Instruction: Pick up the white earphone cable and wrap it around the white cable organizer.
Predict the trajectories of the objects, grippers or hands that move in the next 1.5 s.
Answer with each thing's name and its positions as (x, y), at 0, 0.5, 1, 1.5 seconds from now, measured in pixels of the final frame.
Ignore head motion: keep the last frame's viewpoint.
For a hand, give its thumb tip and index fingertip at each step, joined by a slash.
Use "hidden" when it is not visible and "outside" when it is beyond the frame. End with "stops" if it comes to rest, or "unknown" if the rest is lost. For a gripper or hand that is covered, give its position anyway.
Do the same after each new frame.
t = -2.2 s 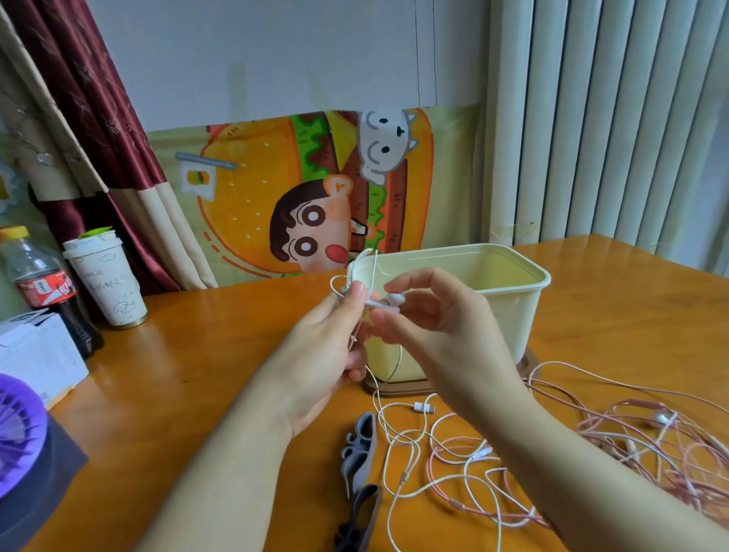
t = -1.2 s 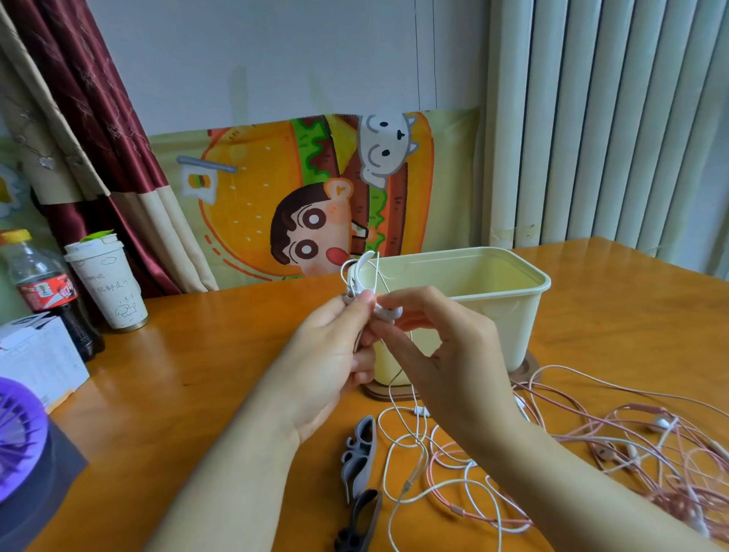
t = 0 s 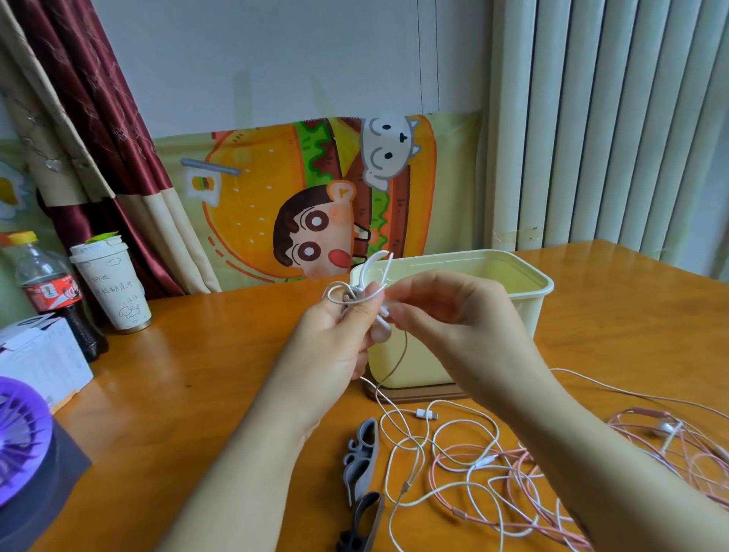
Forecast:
white earphone cable: (382, 327) (382, 316) (387, 312) (379, 317)
left hand: (377, 281)/(388, 309) (369, 278)/(398, 318) (377, 286)/(389, 327) (375, 287)/(384, 290)
right hand: (385, 308)/(381, 299) (372, 323)/(375, 310) stops

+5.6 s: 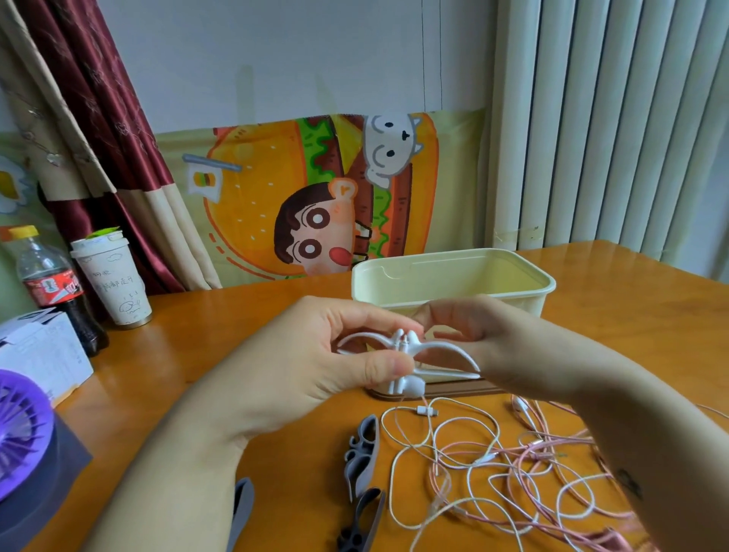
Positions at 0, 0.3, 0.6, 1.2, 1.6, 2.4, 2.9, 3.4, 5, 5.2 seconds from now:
white earphone cable: (410, 382) (405, 343) (364, 301) (379, 318) (399, 314) (385, 290) (376, 297) (432, 336) (378, 284) (383, 288)
white cable organizer: hidden (395, 318) (341, 283) (367, 303) (383, 312) (367, 290) (360, 297) (422, 330) hidden hidden
right hand: (405, 354)/(394, 349) (400, 338)/(398, 346) (398, 327)/(372, 341) (370, 337)/(384, 273) (390, 321)/(389, 307) (401, 320)/(406, 348) (380, 342)/(391, 368) (435, 297)/(425, 305) (397, 336)/(403, 366) (392, 336)/(405, 377)

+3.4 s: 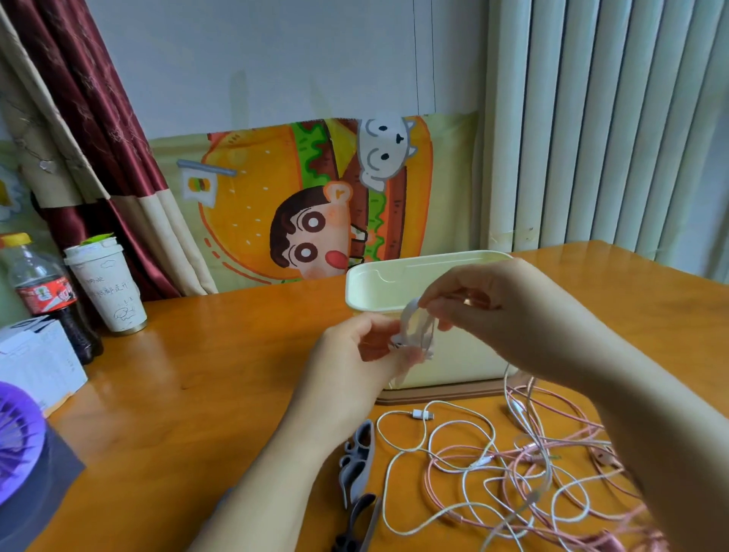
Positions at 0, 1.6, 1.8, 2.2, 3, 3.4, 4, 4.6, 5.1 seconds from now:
white earphone cable: (424, 340) (370, 289) (374, 292) (373, 280) (382, 279) (377, 280) (377, 287) (414, 323) (452, 337)
white cable organizer: (413, 335) hidden hidden (351, 281) (359, 283) (363, 284) (361, 291) (396, 322) (433, 332)
right hand: (426, 301)/(415, 310) (389, 341)/(395, 371) (383, 341)/(397, 381) (417, 345)/(422, 387) (380, 326)/(359, 320) (382, 331)/(415, 365) (381, 343)/(394, 366) (415, 290)/(423, 317) (432, 266)/(446, 274)

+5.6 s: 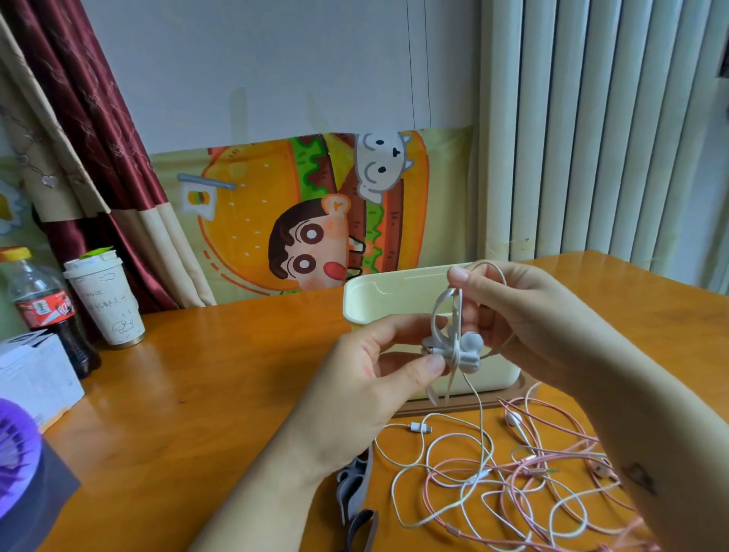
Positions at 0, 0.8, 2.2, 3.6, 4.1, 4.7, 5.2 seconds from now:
white earphone cable: (468, 352) (397, 294) (363, 312) (381, 295) (377, 307) (424, 350) (450, 367)
white cable organizer: (447, 344) (380, 298) (346, 307) hidden (362, 308) (409, 350) (433, 362)
left hand: (438, 363)/(448, 321) (388, 309)/(390, 287) (347, 309)/(339, 292) unknown
right hand: (449, 278)/(453, 305) (404, 322)/(409, 356) (383, 327)/(395, 371) (395, 341)/(406, 375) (383, 336)/(380, 372) (422, 291)/(416, 334) (436, 278)/(434, 312)

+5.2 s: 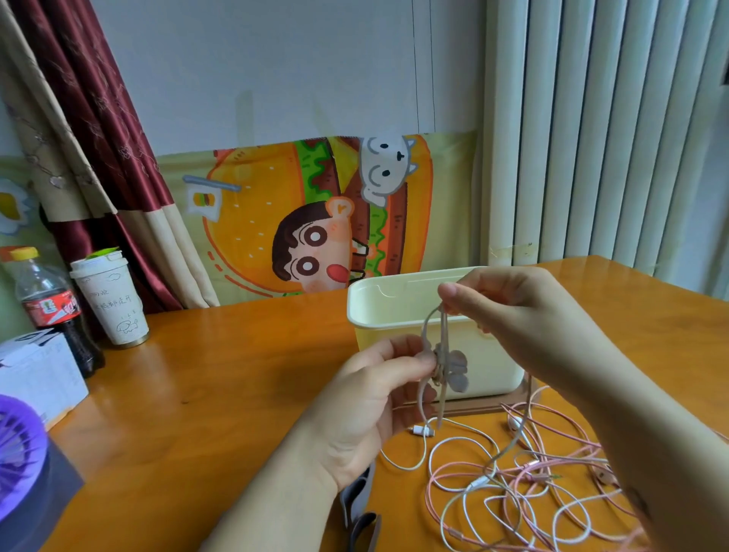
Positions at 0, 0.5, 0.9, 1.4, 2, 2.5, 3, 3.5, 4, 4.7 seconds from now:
white earphone cable: (454, 371) (479, 370) (377, 295) (397, 328) (476, 378) (462, 347) (384, 323) (382, 323) (403, 346) (400, 343)
white cable organizer: (437, 365) (460, 361) (363, 299) (385, 329) (460, 370) (445, 346) (373, 325) (374, 326) (393, 347) (392, 346)
left hand: (453, 375)/(444, 349) (458, 372)/(462, 337) (362, 305)/(369, 281) (394, 330)/(386, 312) (464, 407)/(460, 350) (437, 375)/(444, 323) (375, 337)/(377, 309) (380, 339)/(392, 317) (392, 356)/(395, 335) (394, 357)/(398, 338)
right hand: (441, 282)/(439, 316) (449, 288)/(447, 319) (387, 341)/(395, 382) (387, 344)/(383, 365) (470, 258)/(479, 298) (413, 298)/(431, 331) (396, 364)/(388, 378) (399, 379)/(380, 388) (416, 384)/(415, 403) (420, 383)/(413, 401)

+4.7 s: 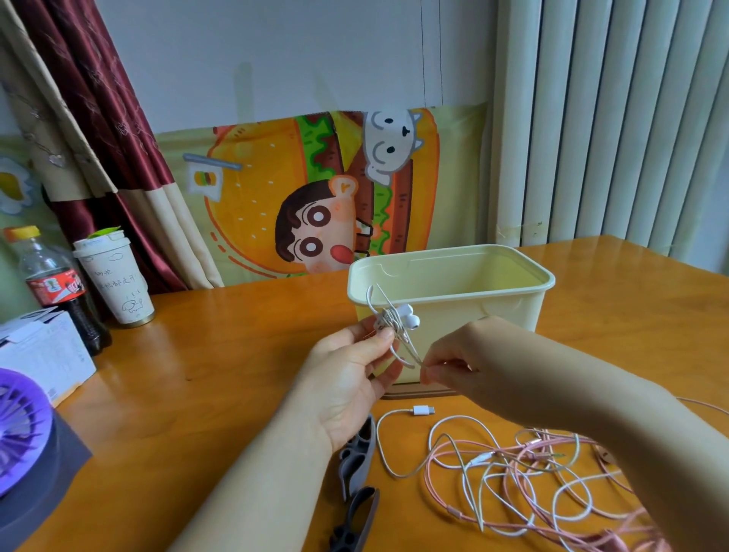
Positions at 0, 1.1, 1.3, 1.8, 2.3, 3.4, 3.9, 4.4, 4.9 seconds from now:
white earphone cable: (400, 320) (452, 357) (444, 324) (362, 261) (367, 254) (475, 337) (389, 283) (413, 306) (466, 334)
white cable organizer: (392, 323) (439, 351) (429, 322) (356, 267) (360, 262) (464, 331) (378, 286) (403, 307) (455, 332)
left hand: (394, 334)/(399, 315) (438, 363)/(439, 321) (425, 344)/(439, 297) (359, 284)/(363, 260) (359, 278)/(364, 247) (467, 352)/(465, 308) (380, 300)/(375, 267) (407, 316)/(396, 283) (443, 351)/(455, 311)
right hand: (420, 360)/(413, 378) (456, 248)/(460, 293) (442, 264)/(452, 314) (403, 324)/(380, 338) (405, 324)/(385, 334) (447, 278)/(452, 317) (399, 331)/(401, 354) (420, 308)/(416, 325) (473, 259)/(476, 297)

